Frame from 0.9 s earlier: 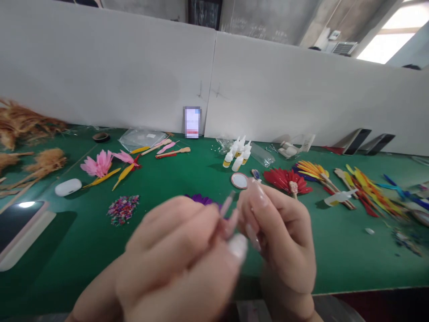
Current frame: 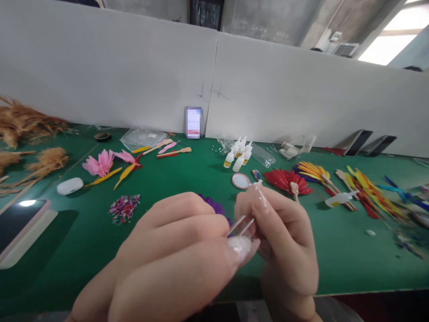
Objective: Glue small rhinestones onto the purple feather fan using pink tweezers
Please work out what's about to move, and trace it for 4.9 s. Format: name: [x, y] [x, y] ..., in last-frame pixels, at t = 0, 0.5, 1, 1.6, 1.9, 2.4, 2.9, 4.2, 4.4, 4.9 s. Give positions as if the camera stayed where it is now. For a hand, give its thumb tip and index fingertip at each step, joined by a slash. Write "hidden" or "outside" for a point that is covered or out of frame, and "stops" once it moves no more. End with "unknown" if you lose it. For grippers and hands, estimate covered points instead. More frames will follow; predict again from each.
pink tweezers: [220, 229] [194, 225] [198, 223] [182, 229] [178, 222] [135, 207] [186, 231] [152, 278] [158, 289] [122, 212]
right hand: [248, 194]/[250, 242] [264, 184]/[263, 233] [260, 196]/[257, 224] [254, 205]/[245, 217] [247, 195]/[240, 212] [254, 184]/[255, 202] [263, 184]/[253, 241] [224, 187]/[222, 230] [227, 198]/[228, 239] [245, 167]/[234, 216]

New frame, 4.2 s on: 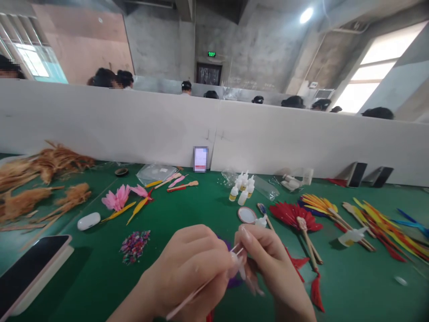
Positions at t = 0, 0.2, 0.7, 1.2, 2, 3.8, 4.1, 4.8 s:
pink tweezers: [202, 285] [208, 291] [185, 243] [213, 261] [221, 303] hidden hidden hidden
left hand: [226, 262]/[236, 274] [236, 269]/[241, 278] [205, 222]/[224, 210] [235, 234]/[248, 224] [271, 283]/[273, 268] unknown
right hand: [237, 228]/[237, 262] [240, 236]/[242, 270] [249, 214]/[245, 250] [251, 216]/[248, 252] [270, 262]/[259, 283] [248, 276]/[237, 286] [242, 271]/[230, 276] [235, 242]/[233, 268]

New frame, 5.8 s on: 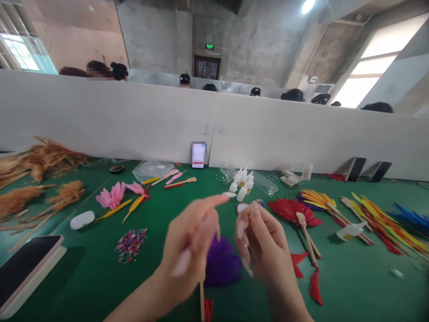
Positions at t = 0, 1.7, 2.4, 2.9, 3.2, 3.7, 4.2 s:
pink tweezers: [184, 260] [201, 270] [201, 274] [199, 262] [205, 250] [203, 255] [201, 264]
left hand: [214, 223]/[229, 199] [236, 257]/[245, 247] [233, 257]/[245, 259] [229, 255]/[241, 255] [236, 252]/[238, 231] [241, 260]/[236, 231] [234, 258]/[243, 241]
right hand: [247, 205]/[239, 233] [239, 217]/[240, 264] [238, 220]/[242, 266] [238, 220]/[245, 269] [240, 218]/[246, 261] [240, 219]/[241, 260] [241, 218]/[245, 265]

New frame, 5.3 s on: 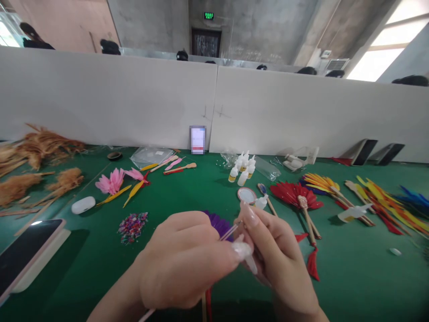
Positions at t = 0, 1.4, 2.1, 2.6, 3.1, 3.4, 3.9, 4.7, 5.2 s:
pink tweezers: hidden [185, 276] [186, 276] [191, 246] [192, 246] [195, 246] [209, 233] [204, 229] [219, 225]
right hand: [242, 203]/[247, 257] [237, 205]/[250, 257] [236, 209]/[253, 263] [242, 212]/[261, 262] [240, 208]/[262, 258] [241, 210]/[264, 261] [247, 216]/[274, 266] [251, 212]/[248, 258] [256, 211]/[259, 265]

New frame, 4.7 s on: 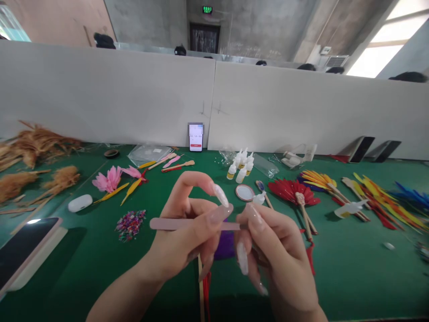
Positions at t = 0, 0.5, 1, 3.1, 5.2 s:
pink tweezers: [197, 225] [213, 221] [196, 239] [223, 267] hidden
left hand: [218, 207]/[216, 199] [229, 204]/[227, 196] [217, 218]/[215, 210] [254, 261]/[209, 295] unknown
right hand: [245, 208]/[242, 254] [251, 206]/[254, 260] [251, 202]/[248, 253] [258, 204]/[262, 258] [259, 204]/[258, 249]

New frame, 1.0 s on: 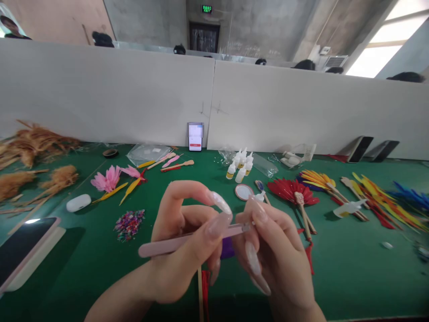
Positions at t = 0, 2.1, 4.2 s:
pink tweezers: [194, 240] [221, 268] hidden
left hand: [215, 218]/[214, 210] [253, 262]/[207, 296] unknown
right hand: [250, 202]/[247, 253] [257, 204]/[261, 259] [258, 204]/[257, 249]

